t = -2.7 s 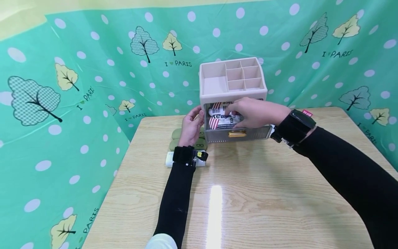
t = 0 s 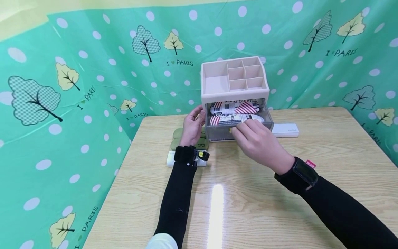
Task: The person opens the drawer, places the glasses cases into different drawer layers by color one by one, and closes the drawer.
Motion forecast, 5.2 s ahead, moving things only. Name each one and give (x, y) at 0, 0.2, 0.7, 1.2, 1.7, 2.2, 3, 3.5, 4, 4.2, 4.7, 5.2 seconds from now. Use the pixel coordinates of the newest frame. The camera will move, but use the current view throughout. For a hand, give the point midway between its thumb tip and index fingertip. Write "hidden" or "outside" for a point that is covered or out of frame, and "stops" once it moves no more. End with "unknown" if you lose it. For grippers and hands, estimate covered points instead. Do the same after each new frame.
translucent gray drawer with gold handle: (239, 123) (238, 121) (238, 118) (237, 115) (236, 113) (236, 109) stops
right hand: (234, 130) (235, 127) (233, 122) (233, 118) (231, 113) (231, 108) (231, 106) (230, 114) (229, 121) stops

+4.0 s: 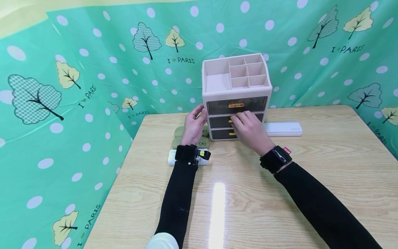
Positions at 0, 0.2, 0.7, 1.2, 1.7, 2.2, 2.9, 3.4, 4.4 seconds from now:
translucent gray drawer with gold handle: (236, 121) (236, 121) (236, 121) (235, 122) (236, 123) (236, 126) (237, 128) (237, 129) (239, 133)
right hand: (231, 120) (234, 120) (233, 120) (232, 120) (232, 122) (233, 126) (233, 132) (234, 134) (236, 140)

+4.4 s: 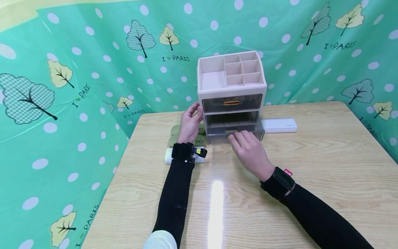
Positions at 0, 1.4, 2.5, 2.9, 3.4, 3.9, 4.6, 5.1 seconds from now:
right hand: (231, 137) (231, 147) (240, 137) (260, 122) (275, 111) (269, 120) (267, 124) (269, 126)

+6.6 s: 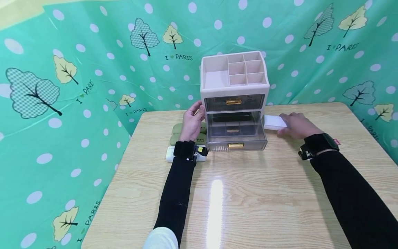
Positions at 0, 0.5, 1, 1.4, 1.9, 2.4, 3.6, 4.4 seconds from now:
white rectangular glasses case: (282, 123) (288, 115) (293, 104) (294, 101) (282, 106) (256, 115) (233, 124) (233, 130)
right hand: (279, 124) (284, 116) (290, 103) (292, 100) (279, 106) (256, 116) (229, 125) (228, 134)

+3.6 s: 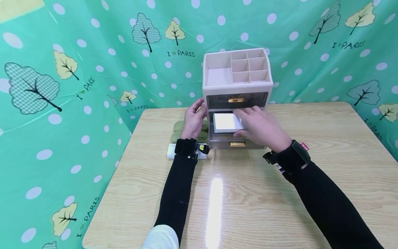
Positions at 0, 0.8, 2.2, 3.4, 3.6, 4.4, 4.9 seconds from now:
right hand: (232, 124) (231, 132) (241, 134) (243, 125) (244, 125) (239, 123) (237, 120)

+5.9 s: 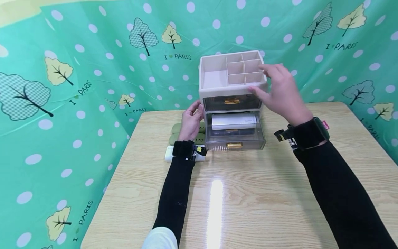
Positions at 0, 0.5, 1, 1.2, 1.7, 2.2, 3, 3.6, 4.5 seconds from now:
left hand: (200, 102) (201, 102) (201, 102) (201, 102) (201, 102) (193, 99) (194, 150) (192, 156) (188, 158)
right hand: (252, 77) (259, 88) (258, 97) stops

